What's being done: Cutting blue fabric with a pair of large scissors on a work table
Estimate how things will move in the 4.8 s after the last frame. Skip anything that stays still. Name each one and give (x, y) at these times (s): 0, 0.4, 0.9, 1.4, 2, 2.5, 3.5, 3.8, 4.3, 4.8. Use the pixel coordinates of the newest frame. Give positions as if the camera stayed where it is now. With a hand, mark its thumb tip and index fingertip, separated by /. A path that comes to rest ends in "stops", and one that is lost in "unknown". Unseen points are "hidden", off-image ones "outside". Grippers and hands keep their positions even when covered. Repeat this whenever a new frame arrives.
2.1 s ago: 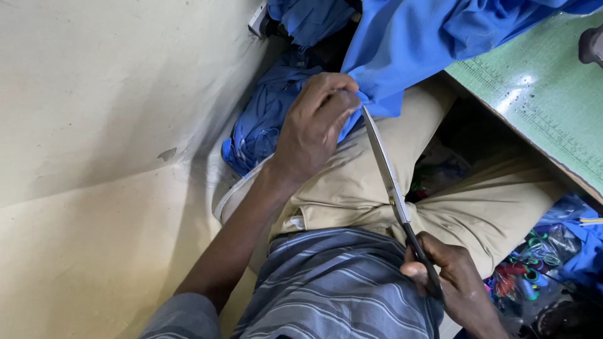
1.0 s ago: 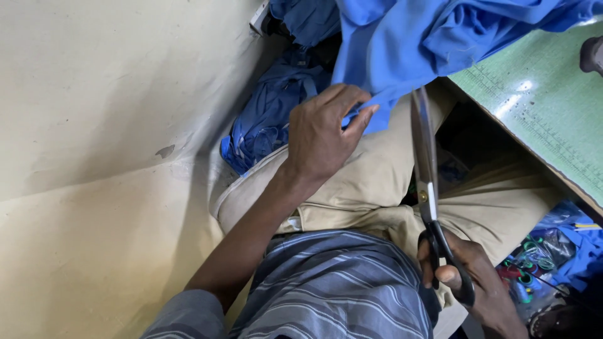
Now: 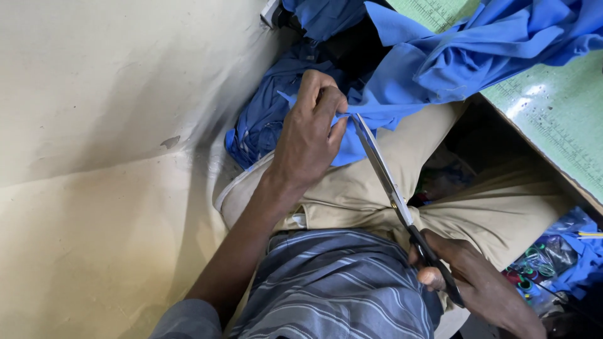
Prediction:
large black-handled scissors: (399, 207) (407, 202) (412, 195) (421, 200) (455, 216) (425, 215) (429, 209) (440, 218) (448, 195) (434, 223)
blue fabric garment: (452, 62) (452, 57) (451, 54) (449, 57) (469, 64) (474, 60) (471, 59) (479, 57) (512, 51) (504, 59)
left hand: (336, 116)/(339, 110) (346, 104)/(344, 113) (341, 104)/(344, 114) (332, 112)/(339, 113) (417, 149)/(403, 127) (409, 116)/(413, 108) (402, 104)/(401, 118) (405, 101)/(404, 99) (454, 109)/(455, 111) (394, 117)/(401, 110)
right hand: (422, 274)/(410, 265) (437, 276)/(423, 269) (420, 270)/(431, 260) (434, 268)/(450, 267) (462, 284)/(445, 279) (443, 280)/(415, 277) (422, 268)/(434, 278) (444, 282)/(435, 290) (429, 244)/(432, 251) (446, 289)/(440, 295)

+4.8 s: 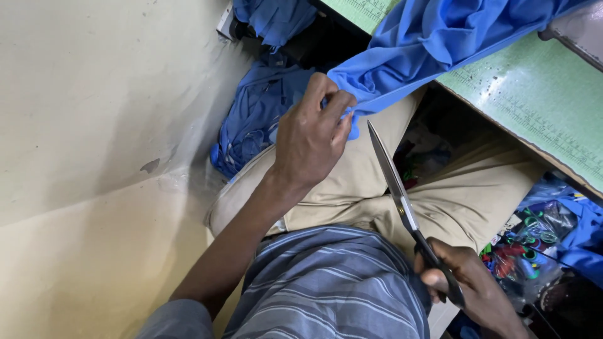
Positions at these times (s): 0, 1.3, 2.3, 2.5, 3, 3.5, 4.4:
large black-handled scissors: (405, 210) (439, 198) (449, 207) (400, 207) (374, 204) (375, 201) (397, 200)
blue fabric garment: (433, 42) (427, 34) (413, 39) (411, 45) (397, 52) (392, 50) (405, 50)
left hand: (346, 113)/(348, 105) (353, 96)/(344, 89) (370, 94)/(364, 89) (347, 107)/(349, 106) (326, 110)/(332, 108) (323, 102)/(326, 118) (350, 100)/(350, 93)
right hand: (421, 273)/(421, 280) (453, 255)/(447, 265) (461, 274)/(441, 285) (418, 271)/(403, 274) (401, 265)/(377, 269) (387, 269)/(381, 265) (403, 260)/(399, 266)

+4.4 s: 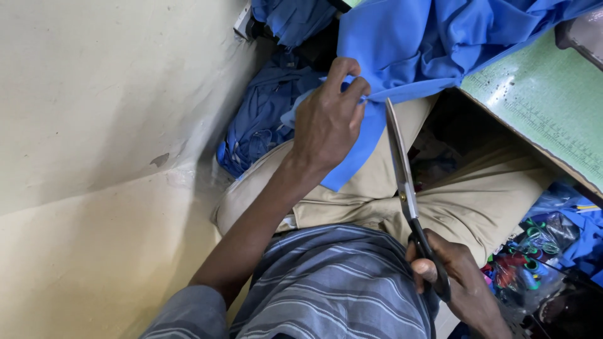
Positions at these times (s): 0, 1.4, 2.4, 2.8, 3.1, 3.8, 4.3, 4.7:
large black-handled scissors: (408, 200) (426, 200) (432, 203) (416, 205) (411, 205) (431, 209) (445, 206) (406, 198)
blue fabric garment: (422, 52) (399, 46) (437, 39) (415, 49) (408, 51) (422, 49) (473, 64) (461, 59)
left hand: (364, 100)/(366, 92) (340, 95)/(342, 100) (413, 94)/(417, 86) (387, 99)/(385, 109) (381, 94)/(375, 114) (404, 105)/(404, 78) (382, 112)/(375, 103) (348, 90)/(358, 92)
right hand: (414, 259)/(409, 266) (439, 261)/(440, 263) (457, 273)/(414, 265) (445, 276)/(410, 272) (425, 279)/(410, 268) (445, 275)/(425, 276) (452, 278)/(432, 272) (425, 268)/(408, 259)

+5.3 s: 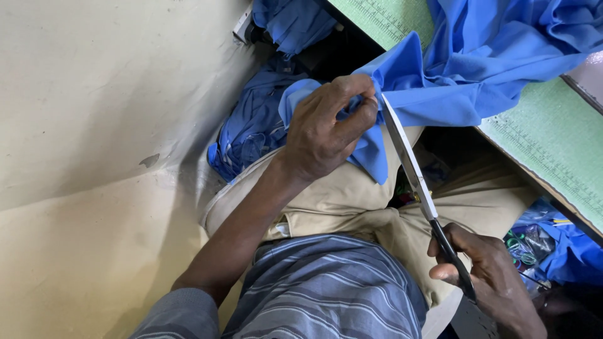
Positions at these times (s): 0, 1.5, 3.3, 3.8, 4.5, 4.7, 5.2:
large black-handled scissors: (425, 200) (459, 212) (493, 214) (401, 213) (399, 200) (410, 196) (422, 217)
blue fabric garment: (457, 71) (507, 67) (430, 13) (453, 58) (430, 53) (428, 53) (436, 62)
left hand: (362, 96)/(372, 105) (467, 93)/(468, 108) outside (335, 120)/(339, 112) (325, 104)/(333, 117) (333, 102)/(335, 111) (346, 116)/(348, 106)
right hand: (430, 269)/(432, 260) (491, 287)/(429, 270) (492, 278)/(458, 274) (408, 279)/(401, 280) (406, 273)/(406, 258) (413, 264)/(423, 253) (436, 280)/(427, 279)

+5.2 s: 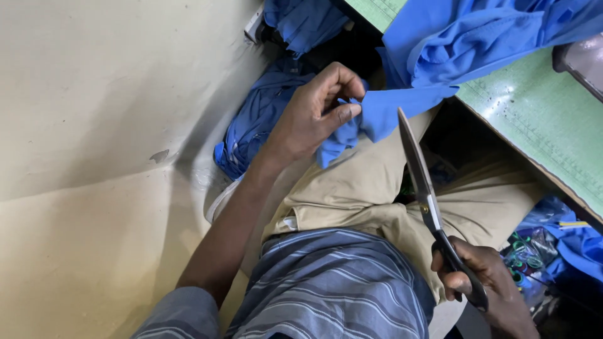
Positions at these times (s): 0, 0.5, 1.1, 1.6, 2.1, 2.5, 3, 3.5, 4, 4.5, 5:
large black-handled scissors: (430, 210) (444, 202) (420, 209) (416, 204) (414, 207) (451, 206) (418, 210) (425, 192) (439, 196) (481, 199) (476, 199)
blue fabric garment: (448, 52) (471, 54) (457, 59) (456, 53) (452, 53) (460, 51) (483, 71) (487, 56) (487, 55) (504, 57) (512, 52)
left hand: (359, 106)/(360, 96) (421, 102)/(432, 94) (403, 99)/(405, 93) (408, 96)/(395, 115) (398, 91)/(401, 96) (433, 91)/(421, 90) (400, 116)/(393, 107) (383, 79)/(389, 97) (384, 78)/(389, 87) (456, 109)/(429, 106) (479, 89)/(486, 77)
right hand: (445, 271)/(435, 272) (449, 261)/(429, 264) (442, 272)/(408, 273) (434, 273)/(405, 270) (425, 271)/(410, 277) (453, 269)/(428, 268) (427, 271)/(411, 277) (437, 268)/(421, 252) (439, 257)/(449, 253) (481, 260)/(453, 259) (507, 268)/(441, 257)

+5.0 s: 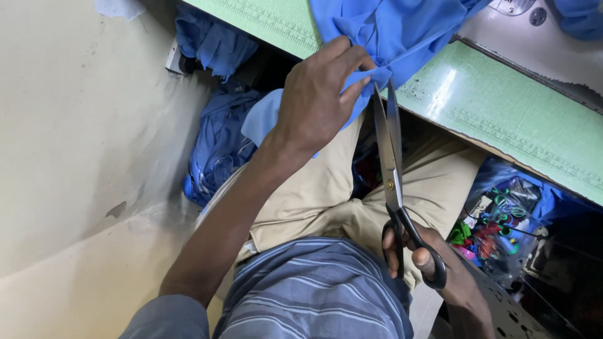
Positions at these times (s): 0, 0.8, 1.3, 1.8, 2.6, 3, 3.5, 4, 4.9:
large black-handled scissors: (393, 186) (389, 172) (425, 180) (446, 197) (329, 223) (331, 211) (349, 202) (371, 198) (352, 210)
blue fabric garment: (382, 42) (375, 22) (386, 32) (369, 52) (331, 94) (309, 102) (305, 102) (340, 90) (328, 87)
left hand: (368, 81)/(365, 70) (349, 60)/(351, 72) (382, 65)/(383, 50) unknown
right hand: (422, 252)/(381, 249) (397, 231)/(395, 237) (437, 249)/(412, 246) (442, 259)/(424, 260) (352, 294)/(343, 280) (355, 288)/(357, 268) (363, 264)/(388, 257) (383, 257)/(381, 260) (374, 274)/(360, 272)

